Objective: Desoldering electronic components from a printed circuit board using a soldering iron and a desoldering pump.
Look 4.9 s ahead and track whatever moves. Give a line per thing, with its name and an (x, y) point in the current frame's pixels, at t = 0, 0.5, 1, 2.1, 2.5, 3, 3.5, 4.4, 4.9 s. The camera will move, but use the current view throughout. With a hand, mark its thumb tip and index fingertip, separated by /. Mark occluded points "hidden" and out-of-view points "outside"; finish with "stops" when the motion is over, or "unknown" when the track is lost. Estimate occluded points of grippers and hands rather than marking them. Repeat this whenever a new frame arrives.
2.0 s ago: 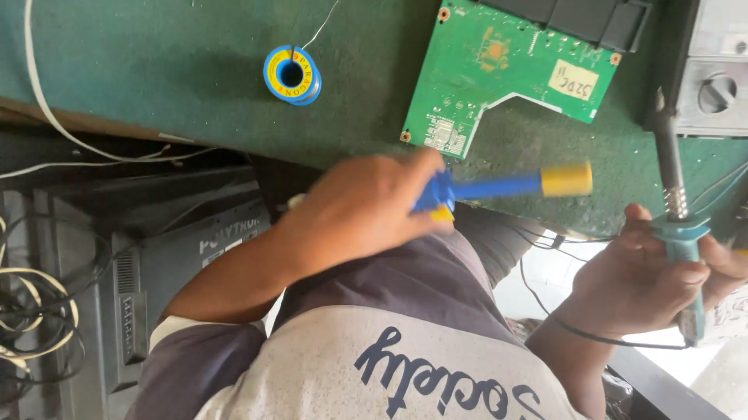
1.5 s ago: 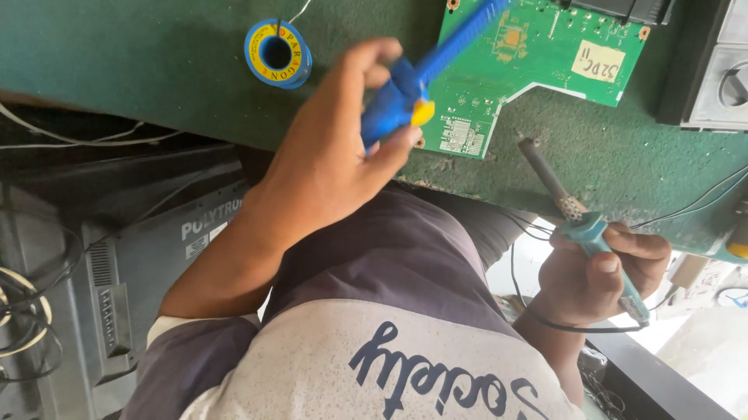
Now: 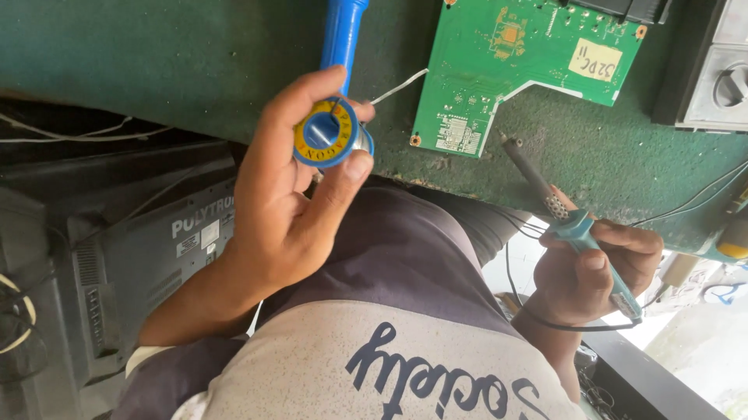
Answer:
blue and yellow desoldering pump: (347, 9) (347, 9) (347, 9) (347, 9) (347, 9) (347, 9) (347, 9) outside outside
teal-handled soldering iron: (570, 223) (544, 225) (534, 222) (534, 220) (534, 221) (534, 223) (538, 223) (544, 225) (536, 223)
blue spool of solder wire: (332, 133) (374, 177) (385, 183) (389, 183) (392, 183) (263, 101) hidden hidden hidden
left hand: (364, 165)/(345, 87) (404, 180)/(395, 139) (411, 184)/(409, 150) (415, 187)/(413, 151) (416, 189)/(415, 151) (308, 109)/(248, 44) unknown
right hand: (596, 251)/(605, 237) (571, 250)/(577, 244) (559, 245)/(565, 243) (562, 244)/(564, 238) (560, 243)/(563, 239) (561, 248)/(563, 240) (563, 249)/(567, 239) (563, 249)/(564, 235) (549, 250)/(558, 234)

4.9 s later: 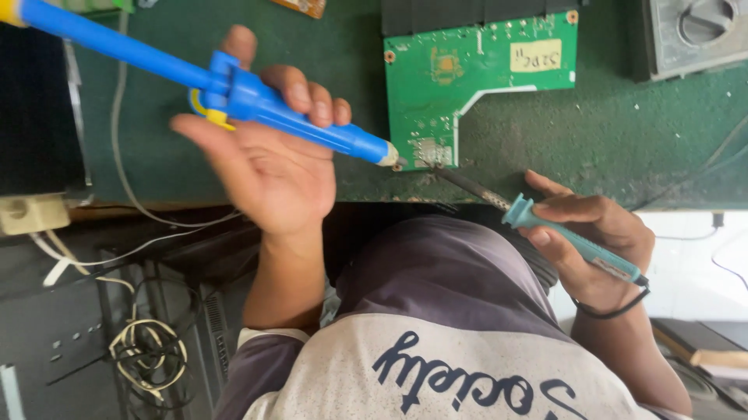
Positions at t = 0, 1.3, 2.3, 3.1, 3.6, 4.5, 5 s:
blue and yellow desoldering pump: (234, 91) (327, 159) (462, 270) (390, 157) (402, 156) stops
teal-handled soldering iron: (518, 211) (521, 215) (625, 235) (528, 226) (501, 223) (539, 248) (524, 238)
left hand: (183, 134)/(246, 34) (332, 212)/(341, 110) (473, 334)/(451, 252) (393, 181)/(371, 151) (399, 184)/(374, 161) (395, 184)/(377, 166) (392, 184)/(377, 164)
right hand: (536, 234)/(545, 217) (539, 236)/(548, 219) (685, 299)/(675, 256) (561, 250)/(568, 234) (515, 245)/(526, 239) (557, 265)/(537, 234) (552, 258)/(523, 196)

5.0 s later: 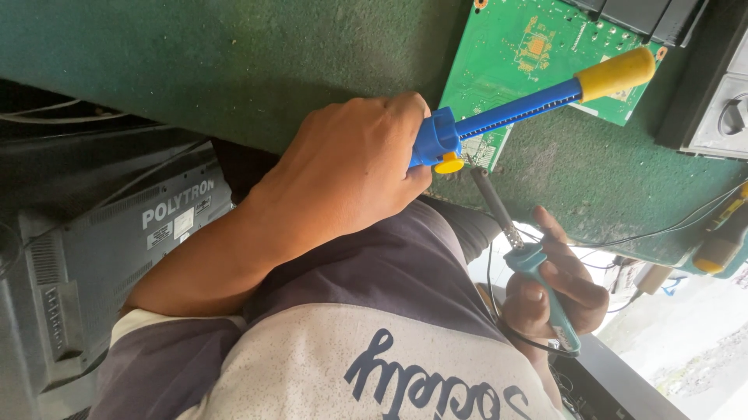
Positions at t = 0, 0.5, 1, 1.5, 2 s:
blue and yellow desoldering pump: (439, 138) (441, 135) (440, 132) (437, 130) (417, 96)
teal-handled soldering iron: (524, 257) (528, 248) (533, 243) (537, 241) (541, 240)
left hand: (417, 164)/(405, 131) (419, 163)/(406, 130) (414, 162)/(405, 129) (414, 157)/(405, 131) (441, 145)/(425, 101)
right hand: (548, 284)/(536, 214) (576, 276)/(553, 248) (553, 268)/(557, 265) (557, 269)/(560, 263) (561, 270)/(562, 259)

